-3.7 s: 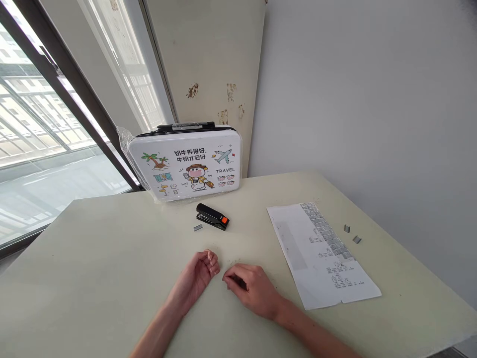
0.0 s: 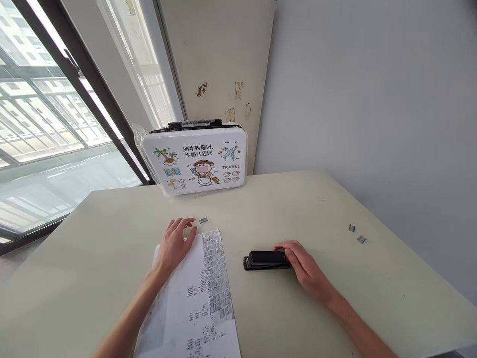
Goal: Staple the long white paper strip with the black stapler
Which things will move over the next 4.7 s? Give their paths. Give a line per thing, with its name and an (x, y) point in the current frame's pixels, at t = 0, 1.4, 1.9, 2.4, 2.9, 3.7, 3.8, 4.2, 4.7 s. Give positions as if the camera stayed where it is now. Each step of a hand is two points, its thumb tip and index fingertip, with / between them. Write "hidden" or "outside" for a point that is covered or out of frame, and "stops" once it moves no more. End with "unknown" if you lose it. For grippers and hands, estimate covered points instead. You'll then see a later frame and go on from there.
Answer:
small strip of staples: (203, 220) hidden (215, 268) (229, 263) (233, 259) (239, 262) (239, 262) (240, 263) hidden
left hand: (197, 228)/(197, 222) (236, 267)/(235, 262) (216, 272)/(224, 262) (229, 259)/(237, 264) (231, 262)/(238, 256) (237, 265)/(242, 260) (237, 265)/(242, 260) (239, 266)/(244, 261) (238, 268)/(242, 264)
right hand: (289, 250)/(275, 248) (278, 263)/(274, 254) stops

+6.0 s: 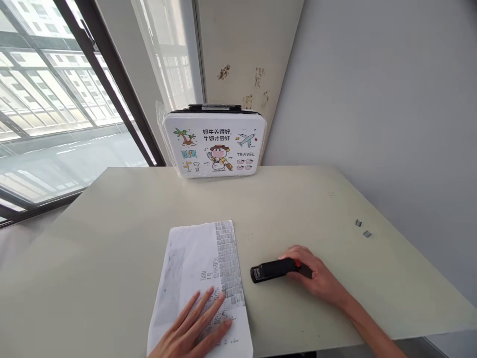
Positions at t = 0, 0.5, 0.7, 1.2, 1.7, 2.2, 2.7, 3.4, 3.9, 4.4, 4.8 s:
black stapler: (278, 268) (282, 290) (277, 295) (270, 298) (277, 295) (277, 293) (267, 298) (265, 298) (278, 295) (269, 298) (298, 287)
right hand: (287, 271)/(281, 262) (287, 295)/(280, 279) (277, 274)/(268, 260) (242, 273)/(237, 258) (239, 274)/(236, 257) (240, 274)/(235, 255) (245, 271)/(239, 252) (243, 271)/(239, 254) (242, 273)/(237, 254) (254, 279)/(245, 260) (301, 294)/(298, 282)

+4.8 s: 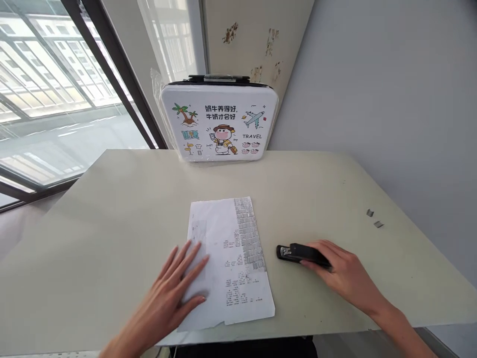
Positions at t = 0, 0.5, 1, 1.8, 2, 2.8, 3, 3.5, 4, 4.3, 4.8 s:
long white paper strip: (226, 261) (301, 227) (327, 222) stops
black stapler: (303, 256) (340, 242) (293, 205) (243, 203) (242, 203) (230, 217) (234, 210) (241, 203) (221, 183) (216, 178) (220, 176)
small strip of staples: hidden hidden hidden hidden hidden hidden (202, 207) (201, 208) (199, 210) (202, 209) (236, 212)
left hand: (206, 297)/(213, 261) (285, 245)/(286, 225) (278, 233)/(287, 230) (205, 191)/(208, 200) (192, 188)/(197, 194) (202, 196)/(213, 193) (202, 197)/(210, 194) (224, 211)/(225, 198) (206, 197)/(209, 200) (203, 198)/(213, 195) (217, 198)/(231, 203)
right hand: (306, 261)/(303, 252) (346, 247)/(345, 241) (296, 206)/(295, 202) (264, 192)/(253, 192) (263, 193)/(254, 193) (235, 222)/(222, 223) (245, 214)/(230, 213) (247, 208)/(242, 196) (222, 183)/(220, 175) (216, 188)/(212, 176) (237, 219)/(234, 210)

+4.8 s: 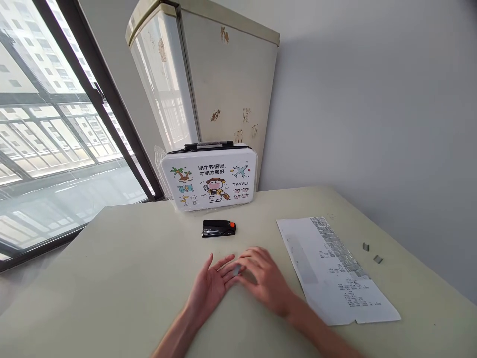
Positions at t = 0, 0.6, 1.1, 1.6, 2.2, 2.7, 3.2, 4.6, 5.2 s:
long white paper strip: (331, 268) (331, 268) (331, 268) (331, 268) (331, 268) (331, 268) (331, 268) (331, 268) (319, 282)
small strip of staples: (237, 270) (318, 267) (381, 265) stops
right hand: (239, 275)/(235, 265) (379, 262)/(380, 257) (314, 265)/(309, 262) (246, 287)/(244, 295) (247, 289)/(244, 295) (248, 292)/(246, 296) (248, 293)/(246, 297) (296, 259)/(289, 251) (313, 273)/(306, 248)

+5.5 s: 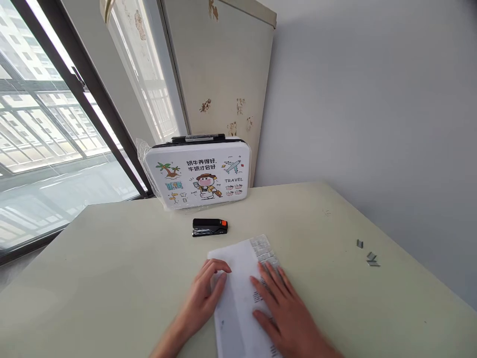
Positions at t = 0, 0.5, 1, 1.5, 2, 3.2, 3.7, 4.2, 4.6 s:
long white paper strip: (250, 301) (210, 310) stops
black stapler: (210, 227) (210, 227) (210, 227) (210, 227) (210, 227) (179, 234) (177, 238) (181, 242) (259, 285)
small strip of staples: (374, 265) (374, 265) (374, 265) (374, 265) hidden (207, 237) (210, 241) stops
left hand: (227, 278)/(231, 276) (226, 283)/(231, 261) (222, 279)/(230, 259) (221, 283)/(228, 260) (221, 281)/(228, 260) (179, 237)/(174, 235) (177, 240)/(174, 236) (180, 246)/(179, 241) (257, 295)/(259, 278)
right hand: (257, 312)/(250, 279) (216, 323)/(214, 284) (217, 321)/(215, 284) (243, 243)/(238, 233) unknown

